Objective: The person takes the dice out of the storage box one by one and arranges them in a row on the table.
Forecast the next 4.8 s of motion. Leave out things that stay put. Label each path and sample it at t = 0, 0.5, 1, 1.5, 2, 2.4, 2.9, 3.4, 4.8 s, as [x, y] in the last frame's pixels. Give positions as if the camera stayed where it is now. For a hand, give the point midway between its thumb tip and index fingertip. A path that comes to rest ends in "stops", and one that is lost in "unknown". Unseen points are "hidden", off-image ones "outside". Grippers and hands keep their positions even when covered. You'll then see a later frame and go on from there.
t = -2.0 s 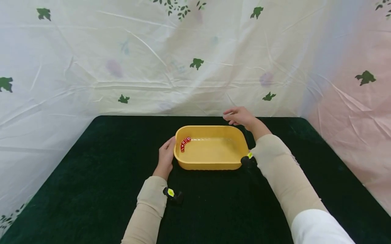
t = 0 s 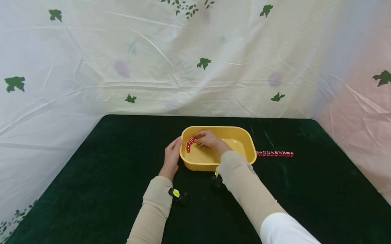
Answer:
red die with white dots: [193, 140] [194, 141] [196, 141] [194, 140] [195, 136] [205, 131] [222, 129] [245, 125] [294, 146]
right hand: [194, 139] [195, 141] [195, 143] [194, 141] [195, 136] [206, 132] [222, 129] [245, 124] [295, 145]

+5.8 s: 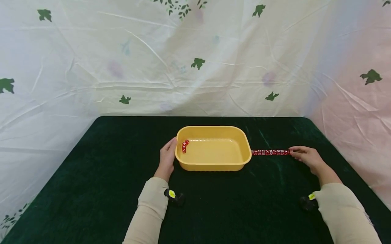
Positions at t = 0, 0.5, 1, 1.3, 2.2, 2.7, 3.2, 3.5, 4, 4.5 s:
right hand: [291, 150] [289, 151] [288, 150] [289, 145] [274, 117] [256, 107] [232, 105] [217, 109] [200, 120] [189, 131]

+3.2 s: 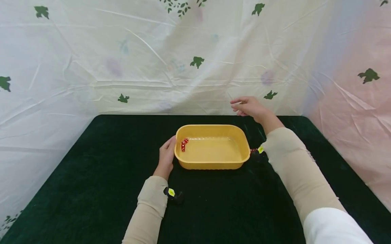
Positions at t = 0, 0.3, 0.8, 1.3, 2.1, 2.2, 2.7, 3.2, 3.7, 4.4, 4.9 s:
red die with white dots: [186, 140] [186, 140] [186, 140] [186, 140] [186, 141] [186, 140] [186, 141] [187, 142] [188, 140] [197, 129] [211, 124]
right hand: [231, 104] [216, 108] [199, 119] [188, 130] [186, 138] [186, 139] [186, 141] [186, 143] [188, 141] [197, 129] [211, 123]

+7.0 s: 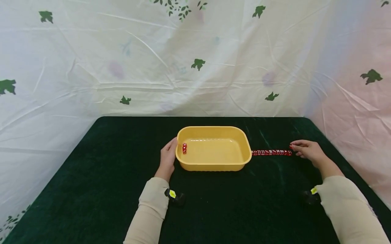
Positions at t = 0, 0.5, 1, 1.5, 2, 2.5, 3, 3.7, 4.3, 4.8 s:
right hand: [292, 144] [295, 150] [293, 151] [292, 151] [293, 149] [284, 128] [260, 112] [219, 112] [200, 123] [188, 133]

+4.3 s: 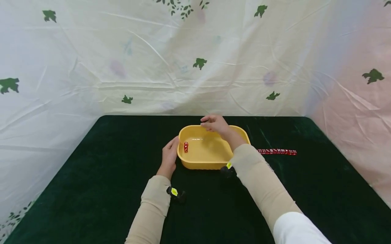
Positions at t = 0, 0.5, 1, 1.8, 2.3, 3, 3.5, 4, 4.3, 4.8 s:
red die with white dots: [186, 144] [186, 144] [186, 144] [187, 145] [186, 146] [187, 145] [187, 141] [189, 133] [194, 127] [208, 120]
right hand: [201, 123] [190, 132] [188, 140] [187, 144] [187, 147] [187, 145] [186, 141] [189, 133] [194, 127] [209, 120]

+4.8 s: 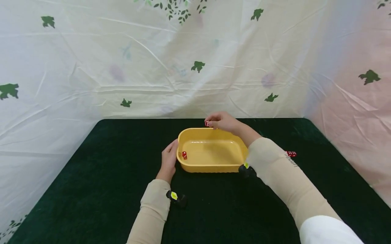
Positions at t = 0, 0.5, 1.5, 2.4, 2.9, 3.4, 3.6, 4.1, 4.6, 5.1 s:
red die with white dots: [207, 123] [232, 119] [282, 131] [300, 148] [298, 152] stops
right hand: [207, 123] [232, 118] [282, 130] [299, 147] [298, 151] [297, 152] [297, 152] [298, 151] [299, 139] [281, 116]

